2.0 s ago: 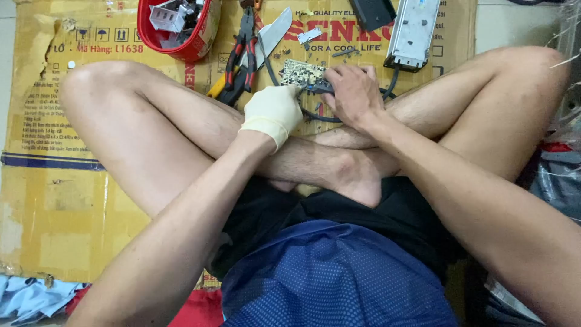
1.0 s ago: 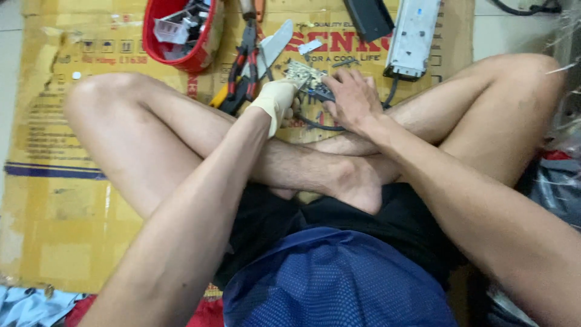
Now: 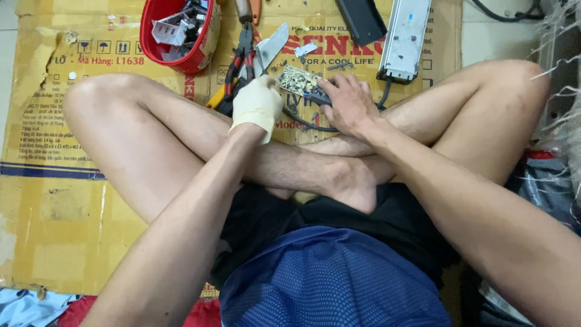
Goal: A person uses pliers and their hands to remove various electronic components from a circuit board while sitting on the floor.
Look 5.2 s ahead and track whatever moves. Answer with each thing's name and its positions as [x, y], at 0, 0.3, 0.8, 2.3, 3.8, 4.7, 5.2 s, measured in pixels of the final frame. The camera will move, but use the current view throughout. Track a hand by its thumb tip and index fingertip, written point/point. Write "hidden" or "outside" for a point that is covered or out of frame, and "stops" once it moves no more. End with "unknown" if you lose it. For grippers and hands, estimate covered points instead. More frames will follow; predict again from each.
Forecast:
circuit board: [310, 86] [311, 87] [312, 88] [315, 68] [310, 81] [311, 77] [316, 70]
screwdriver: [272, 87] [287, 98] [284, 96] [306, 95] [323, 96] [324, 93] [326, 92]
black cable: [322, 129] [322, 129] [322, 129] [331, 118] [344, 121] [348, 116] [348, 116]
left hand: [273, 88]/[279, 85] [285, 104]/[293, 101] [282, 107]/[286, 105] [304, 99]/[309, 94] [322, 99]/[326, 98] [335, 95]/[325, 99] [321, 101]/[333, 96]
right hand: [325, 107]/[319, 83] [326, 106]/[320, 84] [327, 105]/[321, 84] [356, 83]/[351, 62] [327, 99]/[343, 74] [343, 96]/[350, 82] [339, 90]/[350, 83]

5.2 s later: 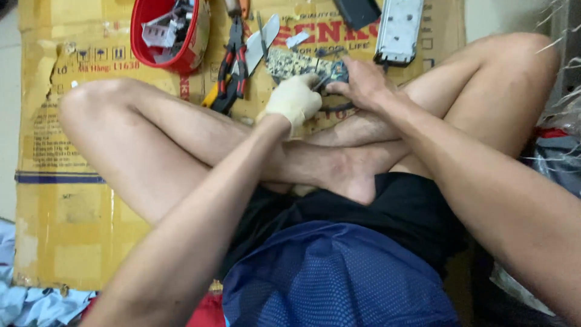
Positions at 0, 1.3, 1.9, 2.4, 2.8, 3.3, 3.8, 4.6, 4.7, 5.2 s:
circuit board: [307, 67] [310, 71] [306, 72] [305, 77] [301, 69] [303, 69] [308, 77] [301, 81] [303, 77] [308, 63]
screwdriver: [315, 88] hidden hidden [317, 92] [311, 91] hidden hidden [307, 91] [310, 94] [302, 88]
left hand: [311, 98]/[323, 92] [310, 90]/[300, 92] [341, 78]/[325, 85] [335, 96]/[330, 100] [306, 96]/[311, 91] [298, 96]/[304, 97] [322, 85]/[310, 84] [310, 92]/[314, 87] [313, 97]/[316, 95] [299, 91]/[304, 88]
right hand: [331, 86]/[341, 77] [326, 91]/[339, 75] [336, 90]/[339, 73] [332, 94]/[341, 77] [326, 88]/[336, 56] [325, 90]/[340, 59] [334, 96]/[344, 78] [329, 97]/[334, 68] [328, 92]/[335, 63] [335, 89]/[344, 63]

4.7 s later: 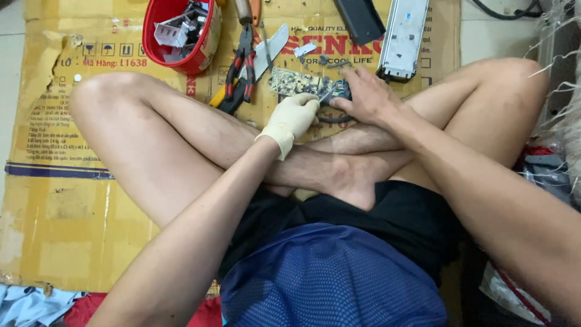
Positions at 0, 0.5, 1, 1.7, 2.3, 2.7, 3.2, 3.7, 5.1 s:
circuit board: [310, 85] [315, 72] [305, 81] [305, 80] [301, 79] [299, 79] [307, 73] [304, 82] [304, 82]
screwdriver: [316, 103] [308, 96] [311, 107] hidden hidden [320, 99] [329, 104] [316, 104] [326, 96]
left hand: [319, 106]/[322, 104] [306, 99]/[310, 96] [310, 111]/[313, 104] [321, 98]/[324, 99] [336, 100]/[333, 102] [325, 102]/[330, 98] [326, 104]/[332, 100] [314, 108]/[320, 101] [322, 101]/[326, 99]
right hand: [334, 101]/[341, 73] [340, 99]/[350, 74] [329, 104]/[339, 79] [327, 102]/[334, 81] [332, 100]/[334, 81] [333, 86]/[343, 84] [349, 74]/[354, 87] [341, 99]/[343, 82] [339, 90]/[338, 81]

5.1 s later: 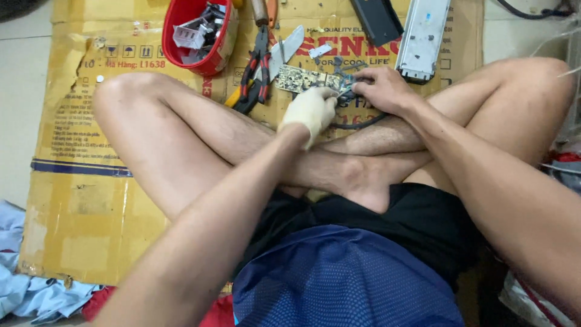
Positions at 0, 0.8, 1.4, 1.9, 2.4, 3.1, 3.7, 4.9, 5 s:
screwdriver: [337, 96] hidden hidden [332, 101] [331, 104] [334, 107] [324, 102] [330, 100] [330, 100]
left hand: [333, 102]/[337, 99] [328, 105]/[330, 105] [328, 102]/[329, 107] [327, 108]/[333, 108] [327, 106]/[333, 104] [333, 107]/[331, 112] [324, 102]/[323, 116] [328, 103]/[327, 116] [328, 103]/[328, 117]
right hand: [351, 90]/[350, 82] [343, 102]/[347, 85] [344, 102]/[348, 86] [346, 103]/[350, 85] [341, 98]/[348, 84] [350, 88]/[358, 88] [335, 98]/[360, 103] [344, 112]/[357, 109] [346, 112]/[358, 107]

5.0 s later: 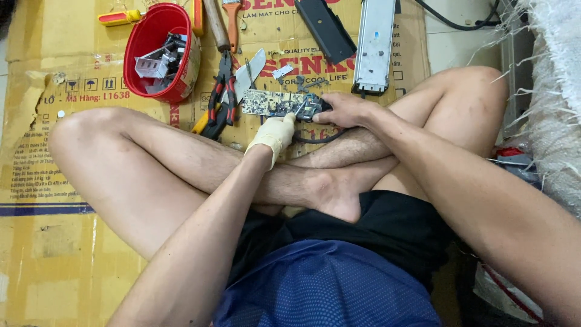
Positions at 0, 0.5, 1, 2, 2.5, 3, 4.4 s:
circuit board: [282, 104] [282, 102] [283, 99] [283, 81] [283, 80] [289, 64] [286, 101]
screwdriver: [296, 113] [296, 111] [298, 109] [298, 97] [299, 116] hidden [296, 138]
left hand: [294, 115]/[296, 128] [294, 113]/[294, 128] [297, 111]/[297, 126] [300, 100]/[296, 116] [301, 121]/[299, 123] [294, 115]/[284, 69] [305, 108]/[289, 98]
right hand: [312, 123]/[323, 117] [306, 114]/[322, 120] [303, 107]/[323, 113] [317, 90]/[330, 80] [309, 89]/[319, 109] [315, 92]/[320, 107] [324, 87]/[318, 92]

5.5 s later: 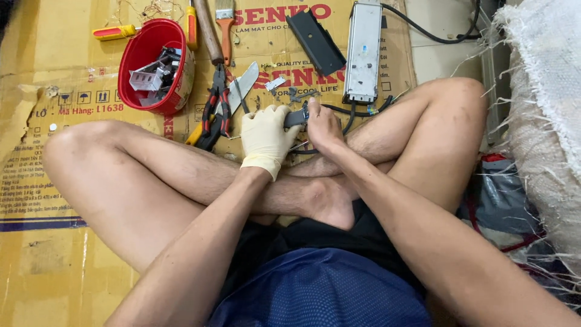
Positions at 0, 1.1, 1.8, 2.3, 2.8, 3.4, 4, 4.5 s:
circuit board: [277, 122] [269, 119] [264, 125] [269, 128] [277, 159] [273, 150] stops
red and black pliers: [217, 99] [217, 99] [217, 99] [217, 99] [217, 99] [211, 95] [219, 96] [231, 97]
small silver metal plate: [274, 84] [274, 84] [274, 84] [274, 84] [274, 95] [291, 100] [320, 97] [315, 100]
small dark casing piece: hidden hidden [321, 50] [288, 50] [283, 41] stops
black cable: [309, 152] [313, 150] [325, 141] [323, 142] [328, 154] [319, 148] stops
left hand: [297, 131]/[288, 115] [287, 123]/[280, 109] [286, 130]/[279, 114] [290, 134]/[282, 119] [295, 132]/[289, 136] [216, 104]/[218, 108] [221, 97]/[199, 103] [233, 107]/[209, 116]
right hand: [311, 100]/[307, 118] [321, 95]/[322, 111] [326, 56]/[321, 46] [305, 69]/[300, 68] [288, 96]/[276, 82] [298, 103]/[289, 107] [326, 99]/[321, 102] [320, 99]/[317, 104]

